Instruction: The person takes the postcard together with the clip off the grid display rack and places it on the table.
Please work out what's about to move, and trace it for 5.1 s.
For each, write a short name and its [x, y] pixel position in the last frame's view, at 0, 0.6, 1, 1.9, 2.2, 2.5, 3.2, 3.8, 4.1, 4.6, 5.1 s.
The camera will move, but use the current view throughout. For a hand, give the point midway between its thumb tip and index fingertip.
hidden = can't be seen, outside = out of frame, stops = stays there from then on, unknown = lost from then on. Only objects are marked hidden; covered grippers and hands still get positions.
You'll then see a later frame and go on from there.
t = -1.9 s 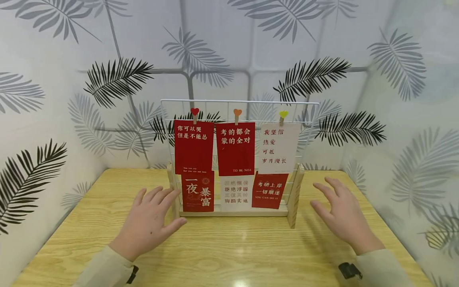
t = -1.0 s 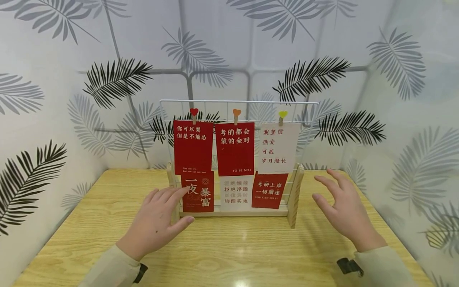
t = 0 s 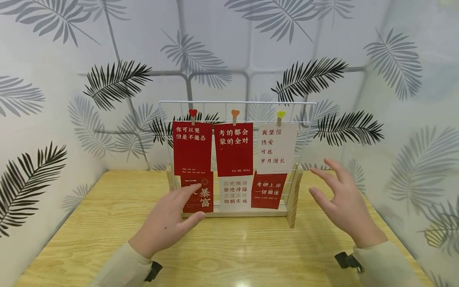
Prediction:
left hand: [207, 194] [215, 186] [222, 183] [237, 174] [242, 170] [249, 170] [254, 164] [256, 160] [256, 157] [257, 153] [259, 153]
right hand: [305, 176] [303, 173] [302, 163] [298, 152] [297, 148] [299, 144] [294, 135] [292, 128] [291, 126] [285, 121] [281, 118]

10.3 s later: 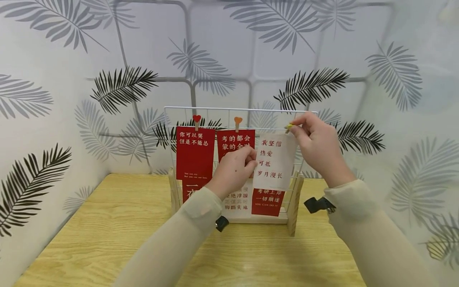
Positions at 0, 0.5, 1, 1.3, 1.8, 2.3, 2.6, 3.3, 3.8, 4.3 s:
white postcard with red writing: [275, 162] [277, 166] [276, 172] [276, 175] [276, 181] [274, 188] [274, 191] [274, 202] [274, 213] [274, 219]
wooden clip with yellow heart: [288, 128] [293, 132] [297, 138] [297, 141] [296, 148] [299, 154] [298, 159] [304, 171] [309, 184] [310, 192]
left hand: [257, 160] [258, 164] [257, 169] [257, 172] [258, 179] [257, 185] [256, 188] [257, 198] [257, 208] [257, 214]
right hand: [288, 128] [292, 131] [295, 136] [294, 140] [293, 146] [295, 152] [295, 155] [301, 166] [306, 179] [308, 187]

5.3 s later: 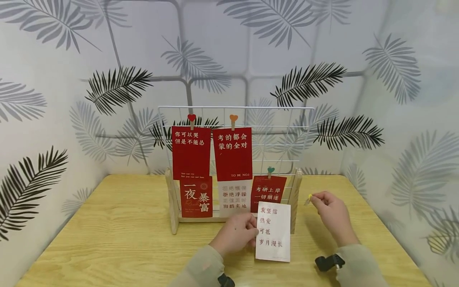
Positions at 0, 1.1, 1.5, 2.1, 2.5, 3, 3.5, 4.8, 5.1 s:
white postcard with red writing: [273, 231] [273, 240] [275, 242] [275, 244] stops
wooden clip with yellow heart: [309, 199] [306, 211] [305, 213] [302, 219] [303, 221] stops
left hand: [257, 224] [256, 231] [258, 233] [257, 236] [258, 236] [258, 237] [259, 235] [258, 229] [258, 226]
right hand: [306, 192] [302, 204] [302, 205] [300, 211] [301, 213] [301, 213] [300, 210] [303, 194] [303, 188]

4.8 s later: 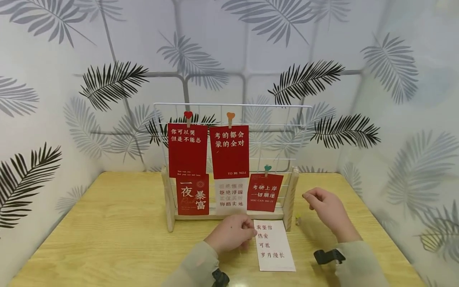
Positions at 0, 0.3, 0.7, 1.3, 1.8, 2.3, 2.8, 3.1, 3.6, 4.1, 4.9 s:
left hand: [255, 227] [255, 224] [255, 222] [256, 216] [251, 207] [244, 198] [234, 189] [230, 187] [221, 172] [216, 157] [214, 152]
right hand: [299, 192] [300, 186] [300, 184] [292, 182] [288, 181] [277, 177] [270, 171] [264, 164] [255, 155] [249, 141] [236, 126]

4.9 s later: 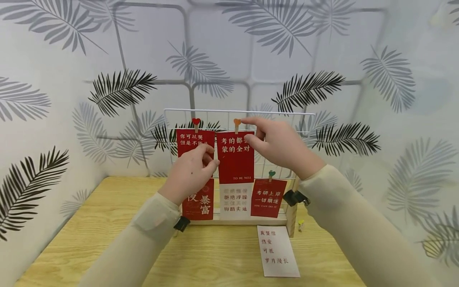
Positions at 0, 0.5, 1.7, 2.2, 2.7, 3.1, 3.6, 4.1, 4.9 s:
red postcard reading 考的都会 蒙的全对: [236, 158] [236, 158] [236, 160] [234, 160] [233, 161] [234, 161] [234, 162] [235, 168] [235, 175]
wooden clip with orange heart: [237, 124] [237, 124] [238, 124] [236, 126] [236, 129] [237, 130] [239, 131] [244, 132] [250, 141]
right hand: [243, 131] [241, 125] [238, 127] [236, 127] [236, 126] [237, 128] [239, 129] [244, 130] [251, 138]

